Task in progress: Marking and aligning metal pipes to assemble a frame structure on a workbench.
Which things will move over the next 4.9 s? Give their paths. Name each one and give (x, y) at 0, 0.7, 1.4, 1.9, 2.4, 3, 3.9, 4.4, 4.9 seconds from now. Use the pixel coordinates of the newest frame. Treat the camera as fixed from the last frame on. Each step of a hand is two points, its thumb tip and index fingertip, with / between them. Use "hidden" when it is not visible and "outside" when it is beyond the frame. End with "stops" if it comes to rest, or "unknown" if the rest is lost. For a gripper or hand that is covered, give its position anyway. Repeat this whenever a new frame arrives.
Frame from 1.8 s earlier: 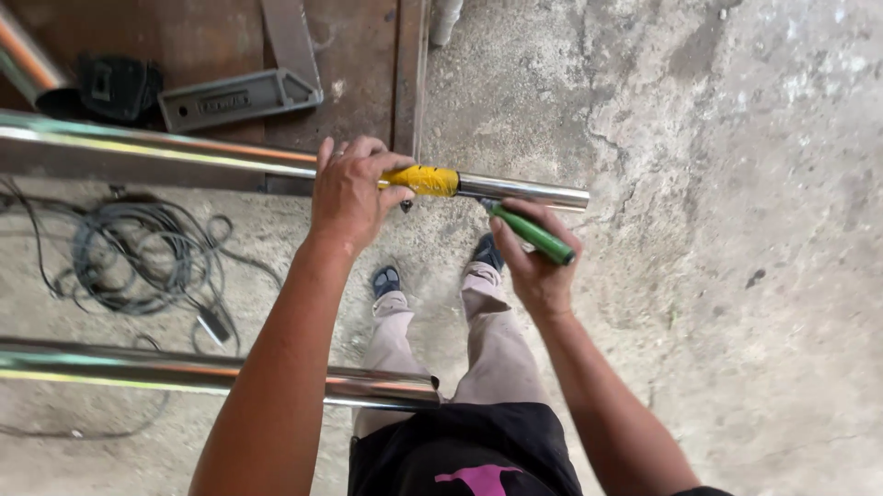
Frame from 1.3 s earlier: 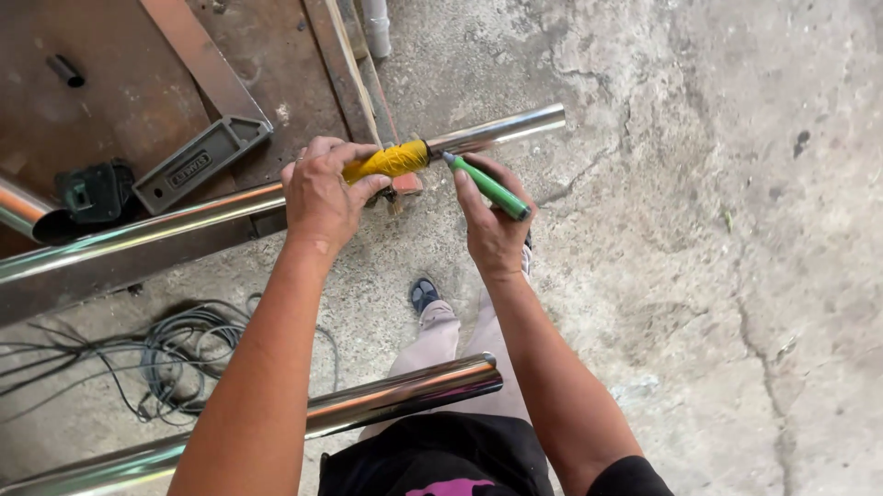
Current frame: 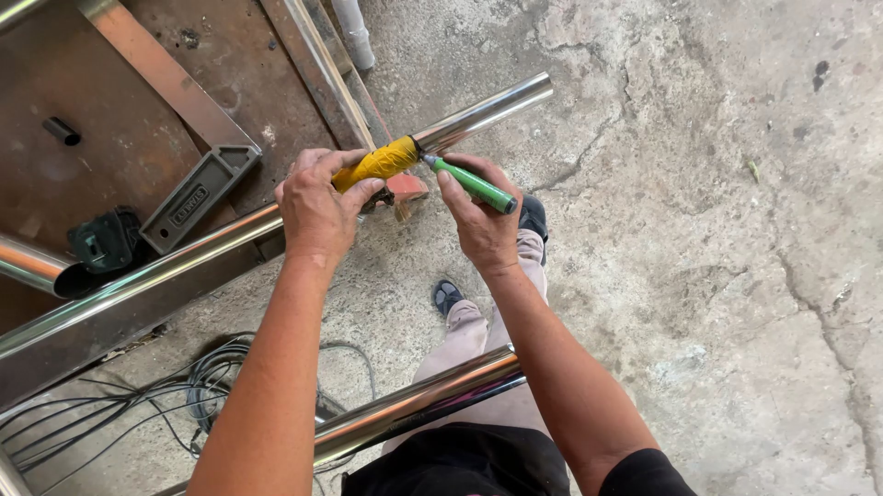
green marker pen: (472, 183) (486, 176) (480, 176) (501, 174) (502, 336) (493, 383) hidden hidden hidden
welded steel tube frame: (172, 265) (173, 259) (167, 258) (172, 261) (166, 281) (126, 298) outside outside outside
yellow wrap-around sleeve: (378, 164) (381, 157) (382, 156) (380, 157) (354, 188) (354, 188) hidden hidden hidden
left hand: (380, 186)/(365, 155) (381, 180)/(365, 149) (383, 176)/(365, 143) (380, 178)/(363, 146) (385, 367)/(350, 313) (320, 445)/(309, 421) outside outside unknown
right hand: (435, 174)/(446, 157) (449, 166)/(459, 150) (446, 167)/(453, 152) (473, 160)/(474, 150) (481, 334)/(467, 317) (467, 382)/(457, 357) unknown

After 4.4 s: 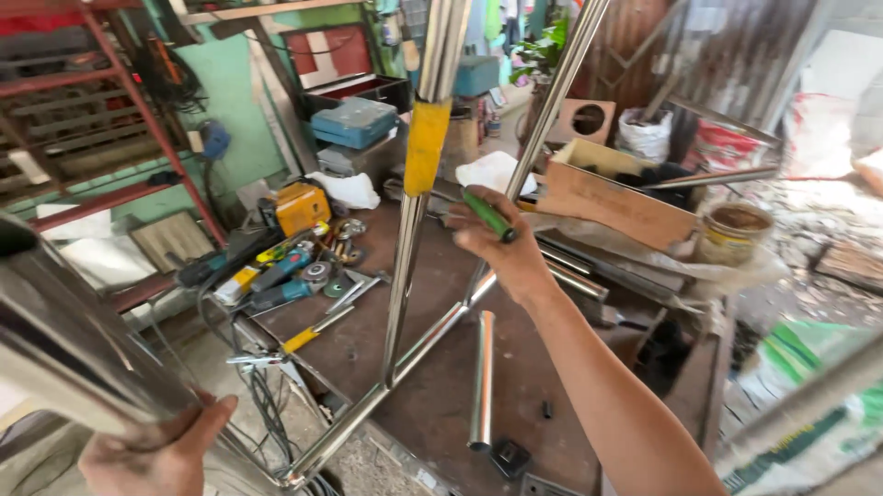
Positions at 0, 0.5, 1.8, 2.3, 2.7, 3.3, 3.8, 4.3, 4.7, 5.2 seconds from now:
green marker pen: (487, 214) (437, 248) (506, 77) (504, 84) (496, 80) (520, 56) (537, 44) (549, 58) (559, 57) (568, 62)
welded steel tube frame: (406, 262) (415, 268) (433, 74) (432, 86) (439, 82) (404, 93) (409, 280) (421, 277) (435, 270) (440, 272)
yellow wrap-around sleeve: (425, 146) (406, 144) (427, 128) (426, 140) (433, 136) (407, 139) (385, 145) (423, 153) (468, 142) (487, 141)
left hand: (227, 404)/(207, 414) (310, 340)/(229, 345) (437, 117)/(419, 142) (438, 123)/(420, 145) (442, 127)/(421, 143) (439, 116)/(421, 131) (449, 117)/(446, 129) (461, 143)/(466, 153) (483, 138)/(481, 138) (485, 145)/(485, 142)
right hand: (463, 241)/(469, 190) (398, 272)/(403, 249) (461, 98)/(464, 65) (460, 102)/(461, 78) (454, 98)/(454, 79) (477, 78)/(480, 68) (504, 64)/(502, 56) (529, 76)/(528, 73) (551, 69)/(548, 76) (564, 73)/(550, 69)

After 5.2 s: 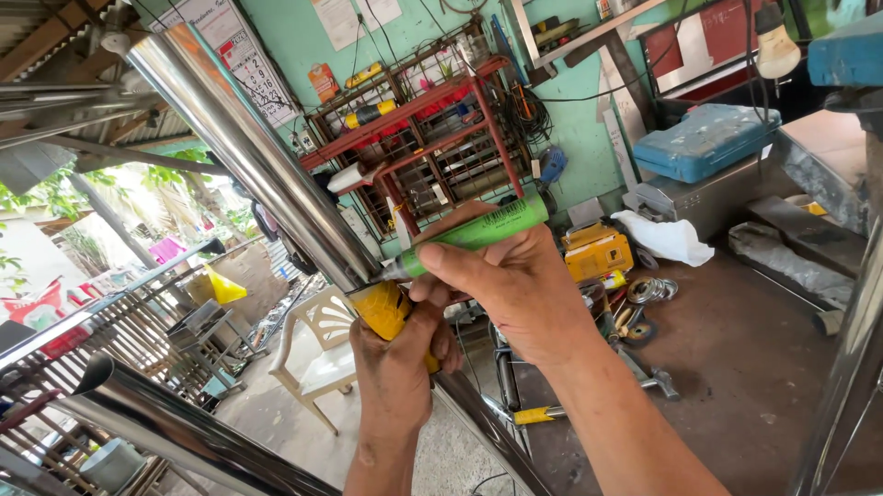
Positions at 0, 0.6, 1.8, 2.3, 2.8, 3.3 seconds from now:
green marker pen: (469, 237) (486, 223) (408, 318) (347, 314) (367, 328) (350, 493)
welded steel tube frame: (469, 406) (469, 411) (462, 256) (471, 204) (405, 380) (438, 465)
yellow wrap-around sleeve: (384, 311) (392, 309) (508, 298) (544, 260) (530, 307) (541, 433)
left hand: (432, 304)/(435, 299) (444, 298)/(440, 284) (404, 323)/(410, 325) (406, 327)/(393, 320) (270, 481)/(256, 432) outside
right hand: (428, 260)/(420, 250) (450, 245)/(447, 244) (400, 317)/(385, 317) (319, 311)/(349, 267) (347, 315)/(373, 293) (335, 453)/(361, 441)

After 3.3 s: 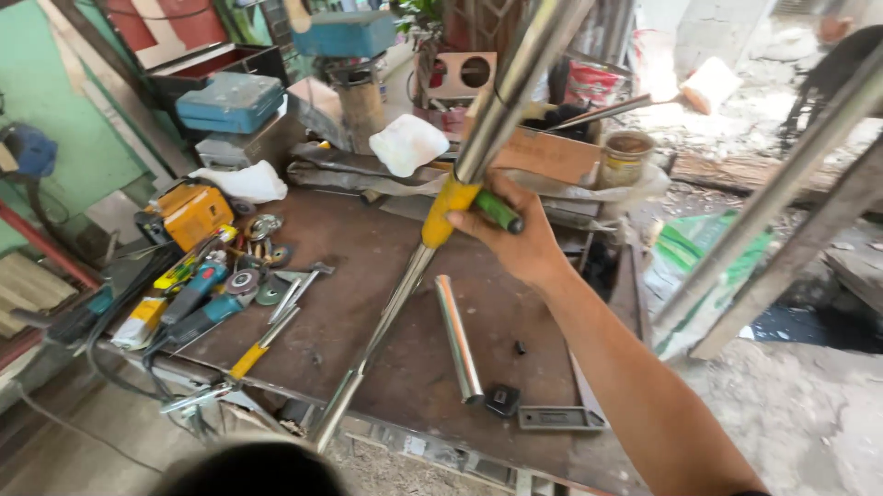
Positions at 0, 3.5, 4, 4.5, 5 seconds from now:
green marker pen: (497, 211) hidden hidden outside (630, 411)
welded steel tube frame: (407, 282) (491, 391) stops
yellow wrap-around sleeve: (448, 211) (651, 435) stops
black marker cap: (519, 347) hidden hidden (555, 387) (533, 417)
black tape measure: (502, 400) (502, 400) (544, 402) (556, 371) (556, 371)
short loose steel pipe: (458, 339) (507, 292) (504, 305) stops
left hand: (332, 489)/(335, 482) (561, 328)/(568, 311) (553, 419)/(542, 387) (569, 391)/(559, 379) (560, 423)/(535, 413)

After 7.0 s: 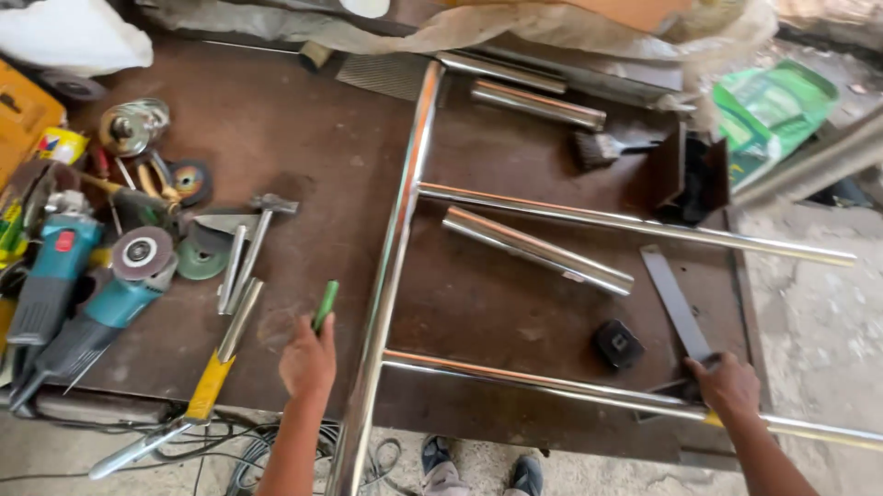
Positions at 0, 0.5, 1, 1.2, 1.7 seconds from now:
green marker pen: (324, 306) (325, 291) (305, 330) stops
black tape measure: (617, 344) (608, 340) (562, 420) outside outside
left hand: (327, 315)/(314, 329) (338, 307)/(313, 294) outside outside/(456, 486) outside
right hand: (687, 360)/(708, 370) (591, 362)/(627, 329) (575, 429)/(568, 403) outside outside

